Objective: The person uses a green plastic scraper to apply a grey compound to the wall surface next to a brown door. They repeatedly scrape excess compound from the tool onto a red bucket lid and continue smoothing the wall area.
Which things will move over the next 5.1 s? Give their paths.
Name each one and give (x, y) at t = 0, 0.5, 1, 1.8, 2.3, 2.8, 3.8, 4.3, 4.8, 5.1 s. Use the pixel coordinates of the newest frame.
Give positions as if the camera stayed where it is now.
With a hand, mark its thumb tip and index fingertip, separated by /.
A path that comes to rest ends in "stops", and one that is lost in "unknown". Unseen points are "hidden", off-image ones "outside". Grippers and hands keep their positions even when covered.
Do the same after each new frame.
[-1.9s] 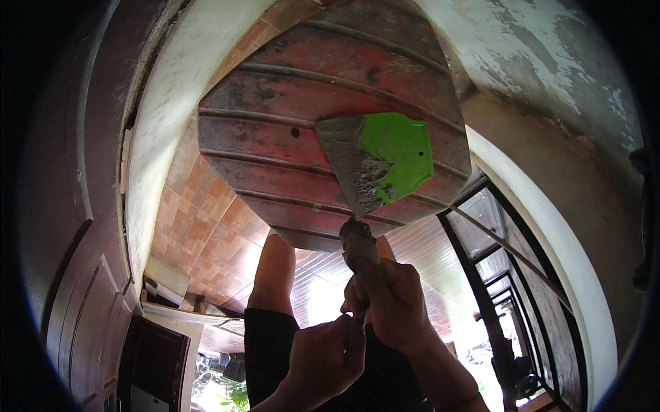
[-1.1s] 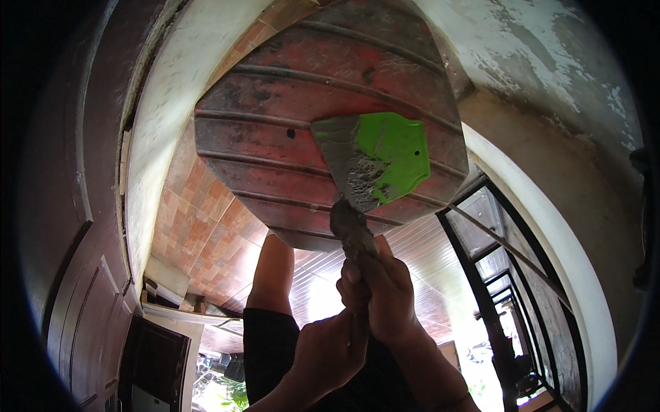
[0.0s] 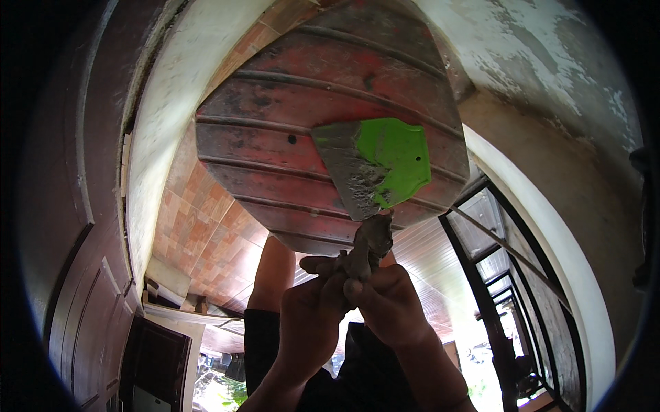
plastic bag of grey compound: (363, 253) (358, 245) (354, 240) (349, 248) (350, 257) (345, 241) (339, 241) (336, 250) (350, 245) (344, 239)
left hand: (342, 270)/(353, 293) (345, 286)/(348, 300) (349, 290)/(352, 269) (346, 307)/(354, 302) (321, 274)/(346, 294) (327, 267)/(341, 262) (341, 267)/(340, 281) (341, 290)/(347, 295) (352, 287)/(356, 281) (344, 270)/(346, 279)
right hand: (348, 285)/(326, 281) (354, 260)/(329, 273) (349, 245)/(331, 266) (349, 250)/(333, 269) (346, 252)/(325, 265) (343, 244)/(319, 252) (341, 271)/(310, 253) (338, 274)/(322, 281) (351, 239)/(332, 234) (343, 242)/(326, 229)

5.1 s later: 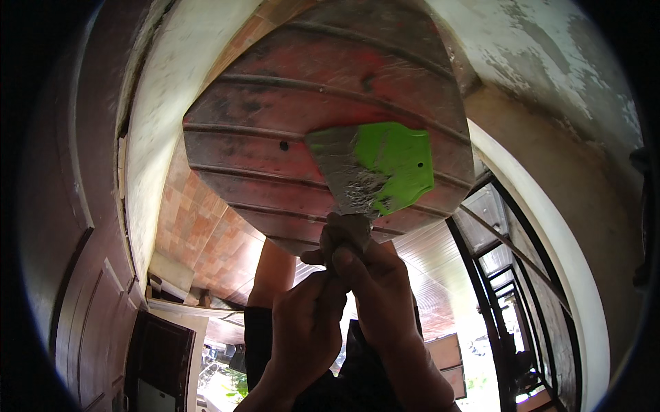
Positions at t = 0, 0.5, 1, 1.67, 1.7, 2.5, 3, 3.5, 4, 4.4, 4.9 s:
plastic bag of grey compound: (342, 247) (315, 263) (366, 261) (350, 240) (350, 239) (334, 211) (326, 229) (339, 216) (336, 210) (348, 220) (352, 244)
left hand: (343, 280)/(345, 287) (307, 303)/(328, 301) (354, 300)/(358, 310) (362, 300)/(355, 293) (363, 300)/(355, 293) (365, 273)/(359, 255) (331, 242)/(321, 219) (331, 234)/(331, 220) (325, 215)/(328, 225) (348, 227)/(347, 228) (345, 247)/(348, 239)
right hand: (341, 253)/(324, 236) (389, 266)/(343, 244) (363, 272)/(345, 286) (348, 238)/(327, 245) (348, 237)/(327, 244) (329, 219)/(314, 220) (324, 268)/(322, 249) (340, 251)/(341, 229) (344, 233)/(333, 227) (355, 225)/(345, 232) (367, 238)/(348, 241)

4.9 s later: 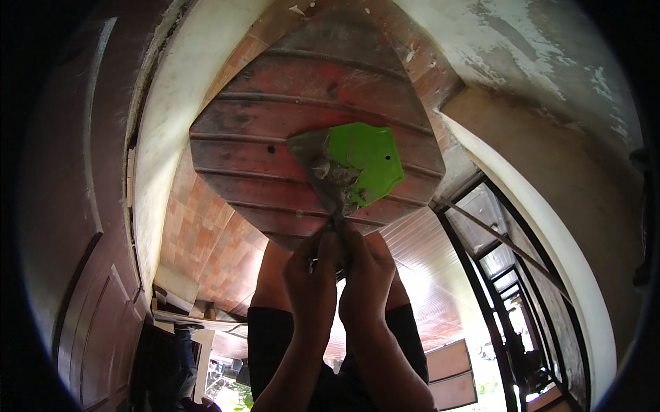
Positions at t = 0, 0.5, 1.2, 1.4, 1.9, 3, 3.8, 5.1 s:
green plastic scraper: (350, 164) (350, 164) (346, 163) (353, 165) (371, 186) hidden hidden hidden
plastic bag of grey compound: (336, 235) (335, 251) (327, 268) (327, 272) (329, 282) hidden hidden hidden
left hand: (329, 238)/(333, 232) (309, 228)/(329, 235) (309, 244)/(331, 253) (310, 247)/(330, 254) (315, 255)/(334, 263) unknown
right hand: (348, 228)/(333, 233) (405, 185)/(410, 174) (397, 158)/(411, 154) (405, 171)/(417, 166) (398, 216)/(410, 206) unknown

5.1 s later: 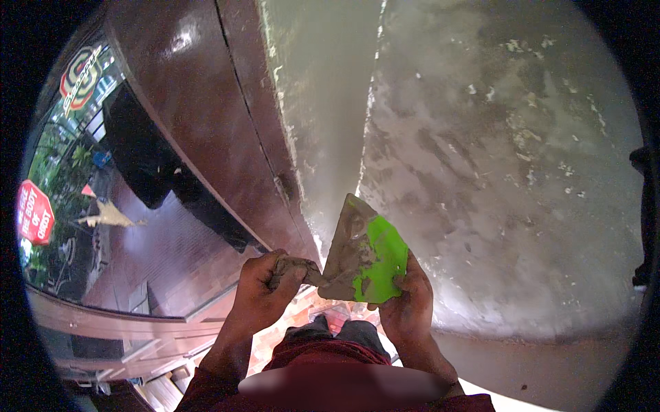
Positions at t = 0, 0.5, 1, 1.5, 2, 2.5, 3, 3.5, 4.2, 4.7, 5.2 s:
green plastic scraper: (365, 253) (382, 254) (403, 155) hidden hidden hidden hidden hidden hidden hidden hidden
plastic bag of grey compound: (295, 271) (301, 257) hidden hidden hidden hidden hidden hidden hidden hidden hidden
left hand: (300, 270)/(306, 269) (290, 233)/(301, 237) (246, 251)/(268, 246) (225, 252)/(237, 250) (215, 276)/(226, 271) (192, 268)/(206, 260) (200, 265)/(217, 262) (197, 270)/(203, 276) (187, 271)/(199, 271) (190, 269)/(201, 270) (185, 275)/(195, 280)
right hand: (399, 279)/(385, 243) (409, 276)/(397, 245) (434, 184)/(423, 153) unknown

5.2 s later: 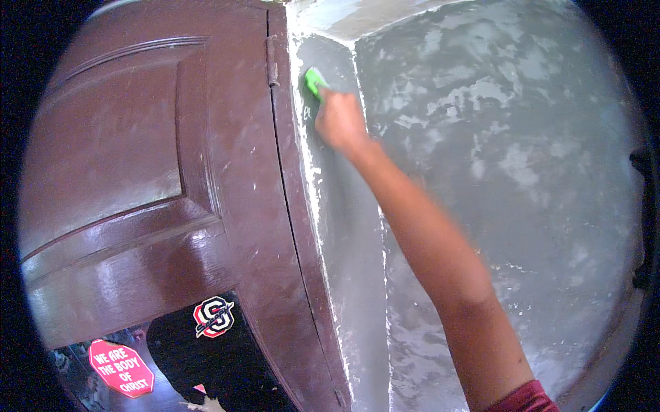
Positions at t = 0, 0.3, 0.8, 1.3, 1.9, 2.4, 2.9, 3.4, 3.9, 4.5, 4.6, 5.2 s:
green plastic scraper: (316, 83) (337, 134) (329, 48) (342, 68) (308, 45) (333, 45) (318, 88) (312, 34) (322, 125) (333, 50) (326, 45) (337, 163)
right hand: (328, 111)/(321, 93) (355, 159)/(351, 144) (334, 63)/(332, 56) (360, 84)/(363, 79) (329, 61)/(315, 44) (353, 62)/(345, 47) (341, 110)/(324, 91) (335, 49)/(321, 34) (351, 150)/(324, 128) (357, 66)/(348, 52) (351, 62)/(340, 48) (367, 191)/(360, 167)

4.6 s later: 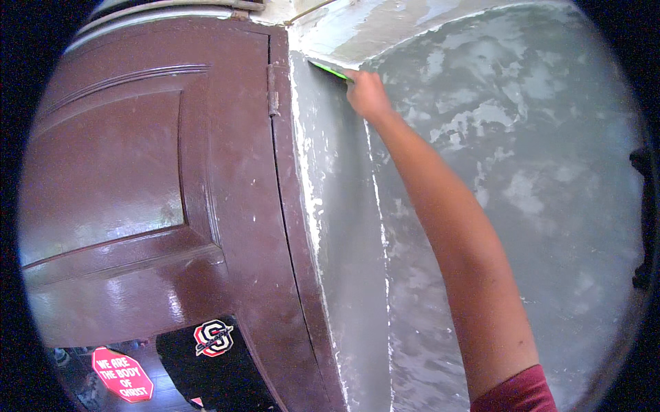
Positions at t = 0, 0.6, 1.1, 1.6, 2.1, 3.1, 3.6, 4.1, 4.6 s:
green plastic scraper: (329, 70) (339, 193) (319, 149) (368, 156) (331, 125) (311, 111) (322, 142) (340, 102) (391, 317)
right hand: (354, 87)/(343, 73) (369, 221)/(363, 196) (319, 182)/(320, 170) (386, 157)/(378, 144) (320, 141)/(332, 134) (305, 94)/(314, 95) (311, 166)/(317, 158) (344, 125)/(346, 110) (411, 324)/(409, 299)

